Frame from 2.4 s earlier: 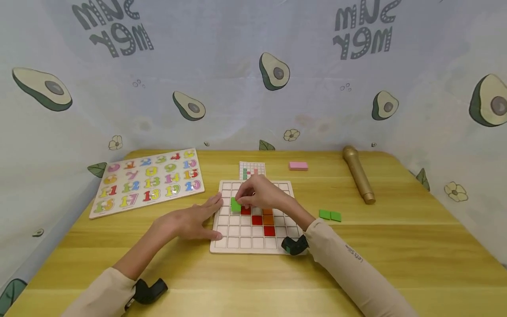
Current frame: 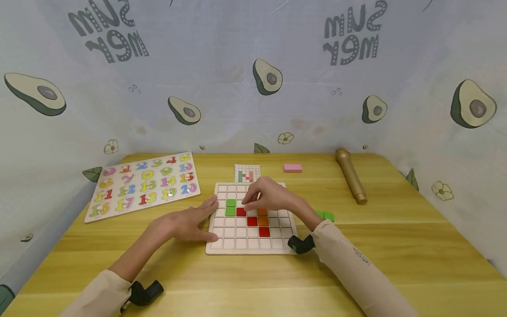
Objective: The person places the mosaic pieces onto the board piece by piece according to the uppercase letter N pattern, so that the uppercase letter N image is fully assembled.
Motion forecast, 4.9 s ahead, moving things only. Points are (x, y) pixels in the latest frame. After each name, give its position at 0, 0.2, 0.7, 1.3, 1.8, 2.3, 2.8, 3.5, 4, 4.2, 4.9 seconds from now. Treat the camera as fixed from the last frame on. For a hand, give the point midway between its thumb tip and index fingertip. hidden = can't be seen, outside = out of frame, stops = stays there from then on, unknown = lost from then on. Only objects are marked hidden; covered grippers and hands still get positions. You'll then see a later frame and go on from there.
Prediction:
green square mosaic tile: (320, 214) (320, 214) (320, 214) (316, 214) (311, 211) (310, 211) (302, 207) (278, 208) (253, 216) (244, 218) (231, 222)
right hand: (254, 209) (274, 209) (312, 211) (325, 214) (322, 213) (321, 214) (314, 209) (288, 206) (263, 214) (253, 216) (240, 219)

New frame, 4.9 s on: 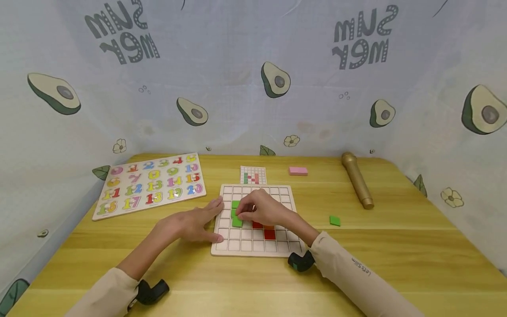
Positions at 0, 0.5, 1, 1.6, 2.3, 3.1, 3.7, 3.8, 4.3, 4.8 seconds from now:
green square mosaic tile: (335, 220) (335, 220) (335, 220) (335, 220) (335, 220) (335, 220) (335, 220) (334, 220) (328, 211) (326, 210)
right hand: (246, 220) (244, 222) (243, 223) (244, 223) (255, 212) (314, 212) (339, 218) (341, 220) (338, 215) (336, 214)

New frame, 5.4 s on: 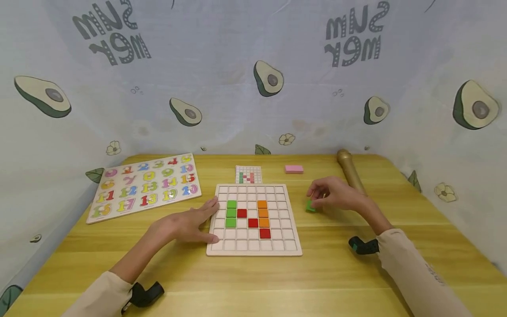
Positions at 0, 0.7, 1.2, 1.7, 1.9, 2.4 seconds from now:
green square mosaic tile: (311, 205) (260, 213) (236, 220) (229, 228) (228, 231) (229, 234)
right hand: (320, 203) (270, 212) (247, 218) (238, 225) (238, 228) (238, 231)

